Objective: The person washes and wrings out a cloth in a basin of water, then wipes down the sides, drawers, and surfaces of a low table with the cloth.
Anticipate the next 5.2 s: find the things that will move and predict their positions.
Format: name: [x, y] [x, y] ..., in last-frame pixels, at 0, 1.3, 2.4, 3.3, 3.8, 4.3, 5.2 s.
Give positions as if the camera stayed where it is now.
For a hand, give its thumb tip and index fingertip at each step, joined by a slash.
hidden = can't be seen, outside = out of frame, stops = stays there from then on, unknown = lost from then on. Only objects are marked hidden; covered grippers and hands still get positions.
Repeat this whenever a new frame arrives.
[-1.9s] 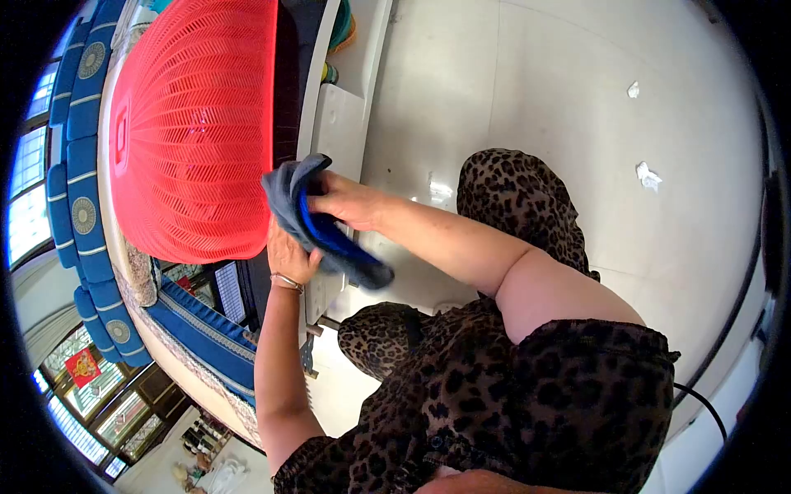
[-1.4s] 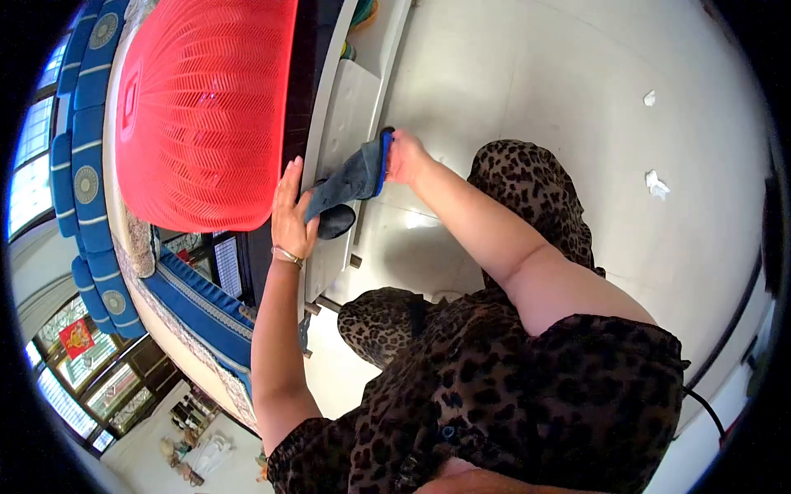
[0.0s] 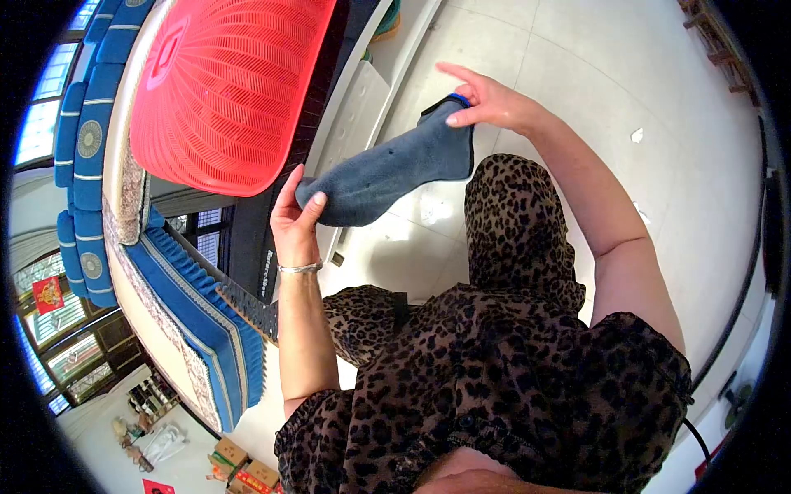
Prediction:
gray and blue cleaning cloth: [389, 170] [360, 77] [379, 16] [364, 120] [373, 101] [373, 105] [364, 99]
left hand: [322, 194]/[300, 167] [326, 159]/[324, 118] [321, 168]/[325, 128] stops
right hand: [452, 120]/[440, 94] [368, 76]/[381, 50] [388, 4]/outside [353, 124]/[368, 105] [363, 101]/[377, 85] [362, 104]/[376, 90] [363, 97]/[372, 84]

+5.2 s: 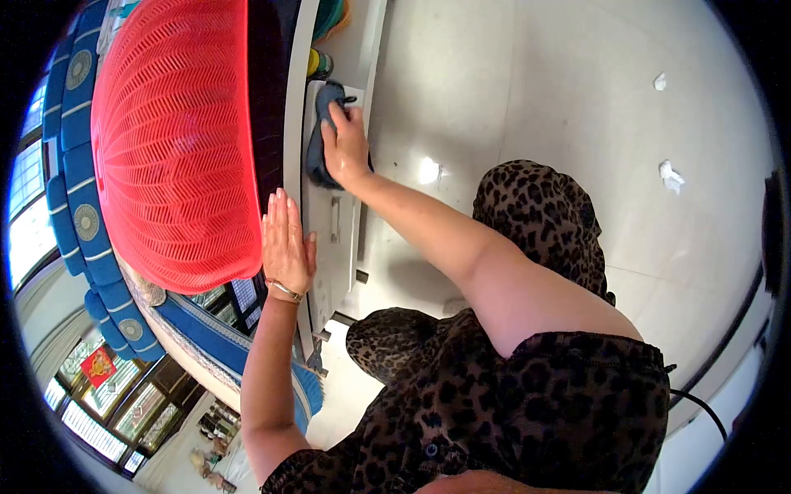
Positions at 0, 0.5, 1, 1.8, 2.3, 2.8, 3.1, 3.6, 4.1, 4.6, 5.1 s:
gray and blue cleaning cloth: [328, 130] [350, 154] [334, 204] [353, 229] [355, 214] [355, 204] [358, 136] [359, 139] [331, 151] [324, 272] [328, 274]
right hand: [326, 127]/[331, 106] [348, 135]/[361, 121] [333, 214]/[335, 195] [350, 224]/[355, 210] [353, 193]/[357, 184] [355, 175]/[360, 169] [359, 112]/[364, 106] [359, 120]/[364, 110] [327, 136]/[335, 120] [300, 231]/[289, 213] [324, 270]/[314, 257]

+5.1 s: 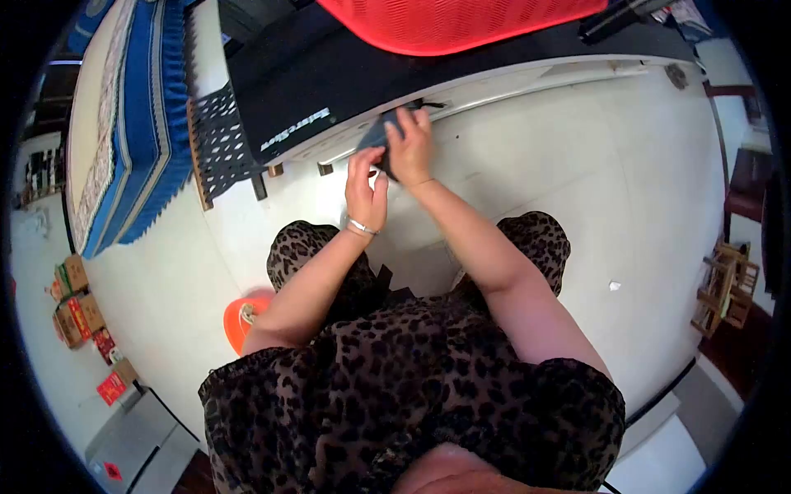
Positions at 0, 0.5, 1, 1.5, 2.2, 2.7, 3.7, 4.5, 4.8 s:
gray and blue cleaning cloth: [386, 133] [335, 149] [382, 132] [328, 167] [297, 160] [283, 170] [349, 173] [372, 163] [398, 151]
left hand: [380, 176]/[381, 153] [325, 169]/[337, 163] [323, 175]/[338, 172] [317, 185]/[327, 185] [302, 184]/[303, 181] [293, 164]/[299, 163] [325, 172]/[334, 167] [342, 154]/[350, 144] [377, 150]/[394, 149]
right hand: [389, 127]/[398, 111] [331, 164]/[321, 146] [378, 150]/[363, 146] [335, 169]/[320, 152] [303, 182]/[297, 175] [287, 188]/[275, 173] [248, 172]/[227, 148] [390, 191]/[392, 183] [394, 160]/[396, 158]

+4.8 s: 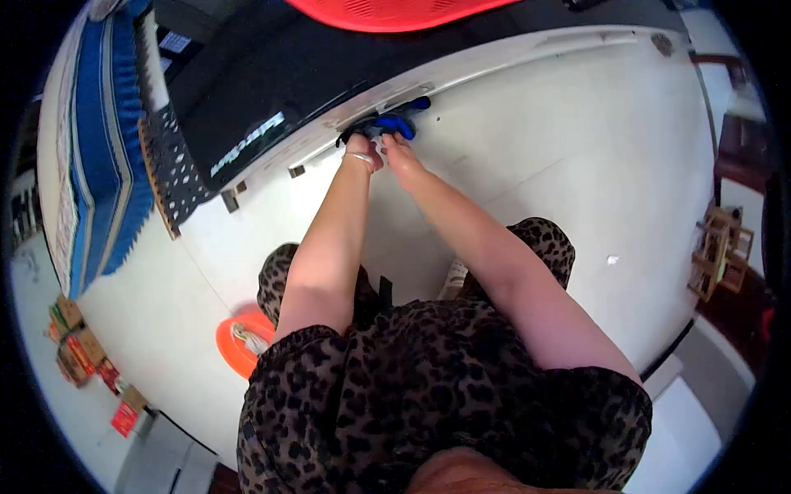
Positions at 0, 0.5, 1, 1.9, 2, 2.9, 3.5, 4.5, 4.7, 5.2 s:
gray and blue cleaning cloth: [384, 125] [431, 101] [430, 96] [463, 70] [472, 78] [515, 59] [505, 64] [483, 79] [488, 75] [469, 81]
left hand: [360, 126]/[379, 123] [481, 148]/[482, 128] [496, 76]/[506, 78] [496, 80]/[506, 84] stops
right hand: [382, 134]/[383, 134] [424, 99]/[433, 95] [418, 105]/[453, 98] [447, 86]/[475, 76] [453, 89]/[478, 81] [492, 65]/[519, 68] [490, 70]/[513, 71] [442, 79]/[485, 84] [452, 73]/[488, 83] [432, 81]/[468, 87]

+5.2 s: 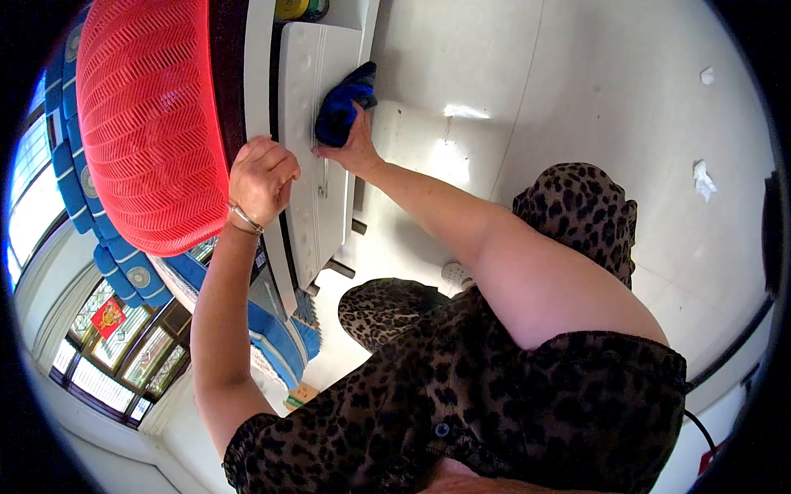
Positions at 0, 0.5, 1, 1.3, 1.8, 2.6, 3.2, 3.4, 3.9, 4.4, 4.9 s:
gray and blue cleaning cloth: [344, 104] [344, 100] [349, 110] [350, 111] [350, 113] [352, 109] [317, 103] [334, 44] [350, 35] stops
right hand: [317, 153]/[354, 102] [316, 143]/[354, 98] [313, 145]/[355, 109] [312, 145]/[358, 113] [315, 148]/[355, 115] [318, 135]/[359, 110] [306, 144]/[321, 109] [319, 59]/[347, 36] [321, 44]/[359, 29] stops

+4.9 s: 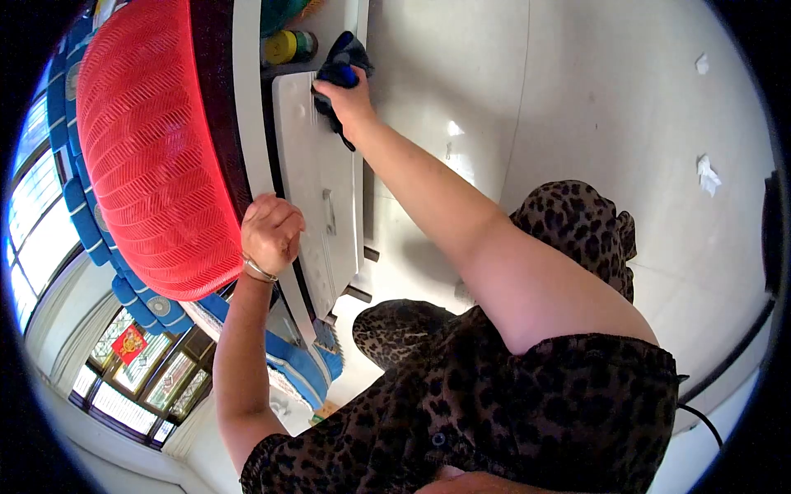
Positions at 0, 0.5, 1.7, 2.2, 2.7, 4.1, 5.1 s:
gray and blue cleaning cloth: [342, 74] [344, 74] [326, 101] [307, 92] [320, 106] [359, 75] [362, 122]
left hand: [296, 225]/[297, 225] [296, 223]/[297, 224] [297, 226]/[295, 224] [294, 225]/[294, 224] [295, 224]/[294, 224] [293, 228]/[291, 220] [297, 243]/[293, 245]
right hand: [316, 85]/[343, 69] [316, 83]/[342, 67] [308, 124]/[327, 95] [292, 121]/[303, 82] [301, 130]/[319, 100] [354, 98]/[351, 64] [348, 144]/[361, 112]

